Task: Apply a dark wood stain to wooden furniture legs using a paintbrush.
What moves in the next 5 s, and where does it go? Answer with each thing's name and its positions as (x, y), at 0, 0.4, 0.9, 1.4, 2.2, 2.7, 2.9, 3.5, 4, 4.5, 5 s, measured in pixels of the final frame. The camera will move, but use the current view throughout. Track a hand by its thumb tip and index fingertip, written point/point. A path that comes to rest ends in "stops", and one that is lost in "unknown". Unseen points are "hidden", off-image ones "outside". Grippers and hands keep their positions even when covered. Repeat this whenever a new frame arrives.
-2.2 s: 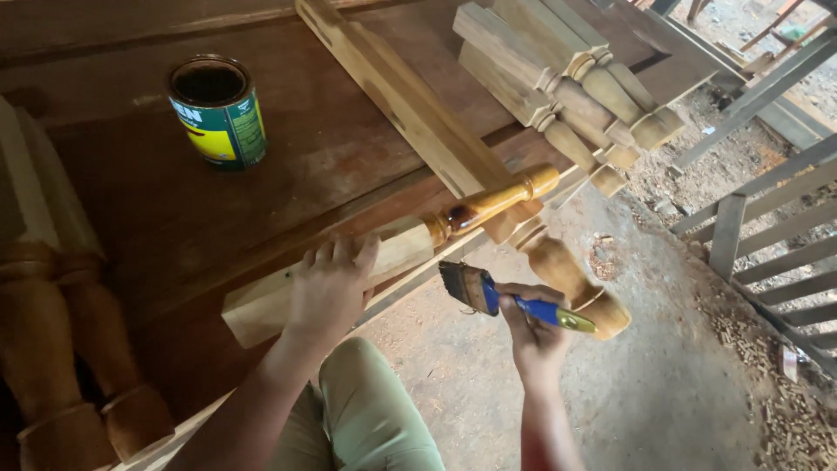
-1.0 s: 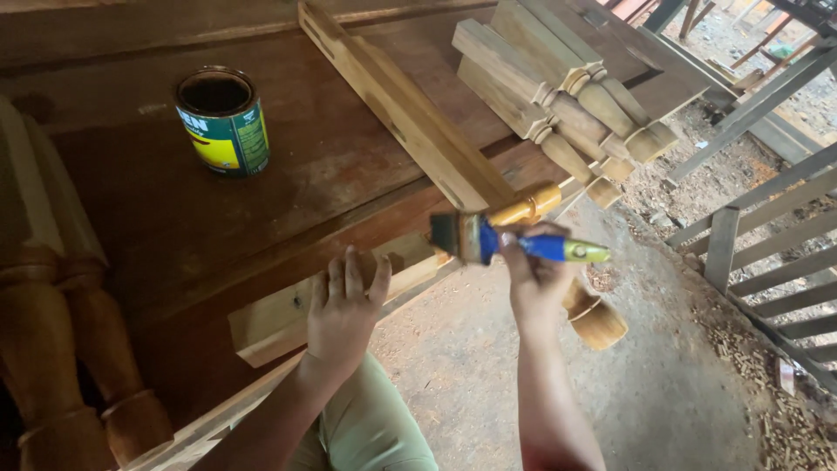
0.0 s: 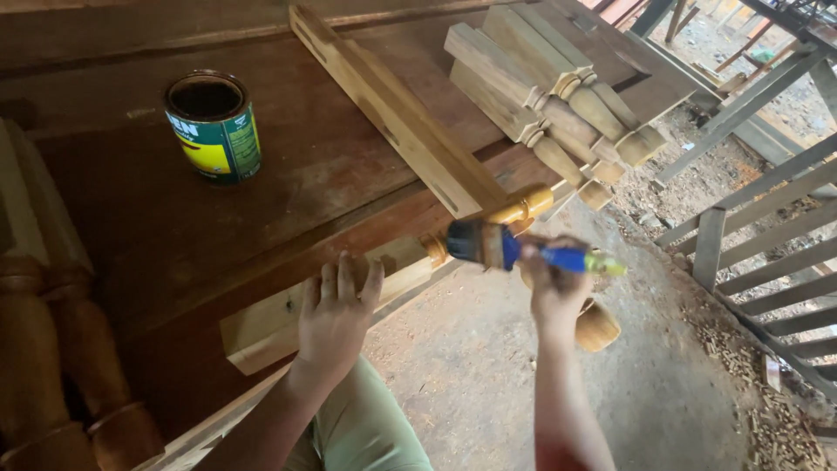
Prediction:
blue-handled paintbrush: (530, 253) (625, 213) (602, 192) (571, 155) (589, 166) (550, 163) (556, 132) (534, 142) (574, 167) (568, 171) (581, 216)
short turned wooden leg: (390, 275) (393, 269) (388, 258) (397, 264) (387, 252) (386, 247) (386, 249) (401, 229) (415, 227) stops
left hand: (364, 288)/(371, 259) (367, 298)/(369, 251) (365, 300)/(360, 241) (367, 303)/(368, 249) (373, 287)/(354, 219) (382, 280)/(352, 224) (383, 282)/(356, 225) (404, 252)/(369, 234) (413, 234)/(363, 249) (409, 226)/(361, 243) (407, 227)/(362, 242)
right hand: (533, 254)/(557, 247) (610, 206)/(633, 202) (599, 187)/(619, 181) (559, 153)/(573, 156) (573, 160)/(591, 149) (552, 154)/(570, 141) (539, 135)/(561, 125) (527, 137)/(542, 127) (567, 168)/(581, 161) (566, 169)/(579, 162) (572, 218)/(583, 212)

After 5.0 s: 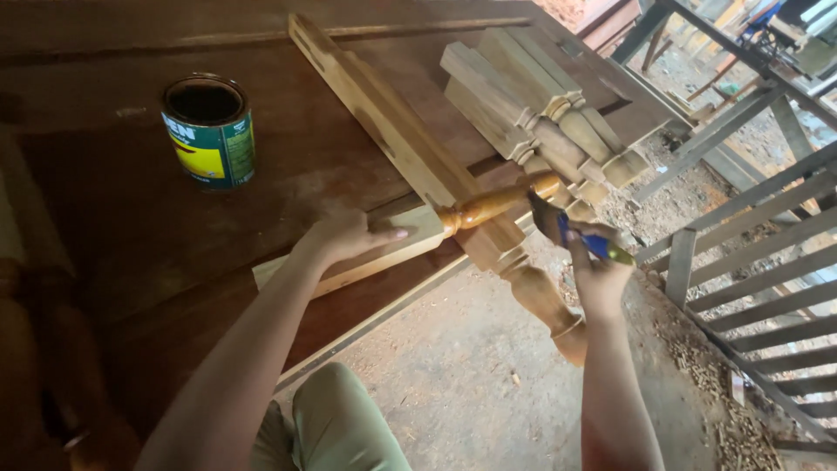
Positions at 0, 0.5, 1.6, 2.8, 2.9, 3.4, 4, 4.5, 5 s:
blue-handled paintbrush: (577, 234) (596, 205) (518, 215) (603, 171) (599, 185) (594, 195) (595, 136) (586, 139) (535, 160)
short turned wooden leg: (412, 233) (414, 236) (403, 213) (402, 214) (401, 214) (402, 213) (413, 230) stops
left hand: (405, 239)/(358, 252) (393, 282)/(382, 215) (378, 237)/(365, 202) (381, 235)/(366, 213) (380, 233)/(362, 211) (380, 238)/(365, 200) (393, 269)/(389, 225) (388, 264)/(394, 237) (388, 264)/(393, 238)
right hand: (568, 236)/(579, 231) (583, 205)/(598, 199) (519, 216)/(522, 216) (616, 166)/(626, 169) (609, 177)/(621, 179) (615, 189)/(618, 194) (594, 125)/(620, 114) (581, 132)/(606, 120) (531, 162)/(547, 149)

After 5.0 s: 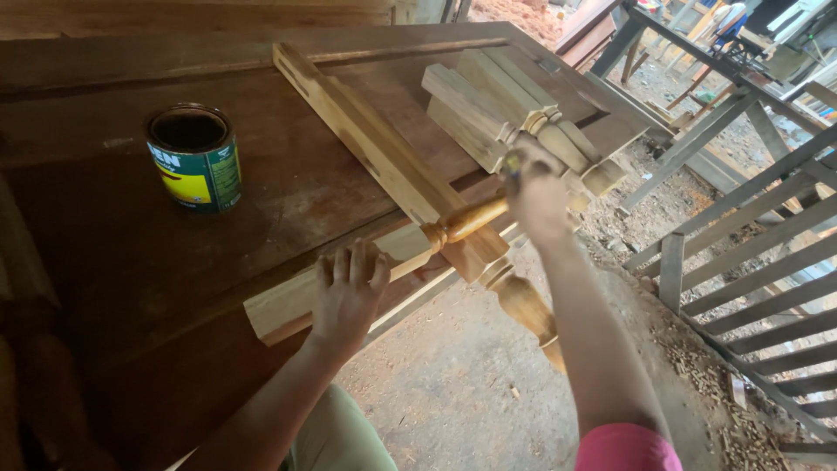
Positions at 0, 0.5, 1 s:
blue-handled paintbrush: (514, 170) (545, 173) (572, 196)
right hand: (510, 172)/(526, 159) (534, 168)/(550, 154) (561, 193)/(571, 187)

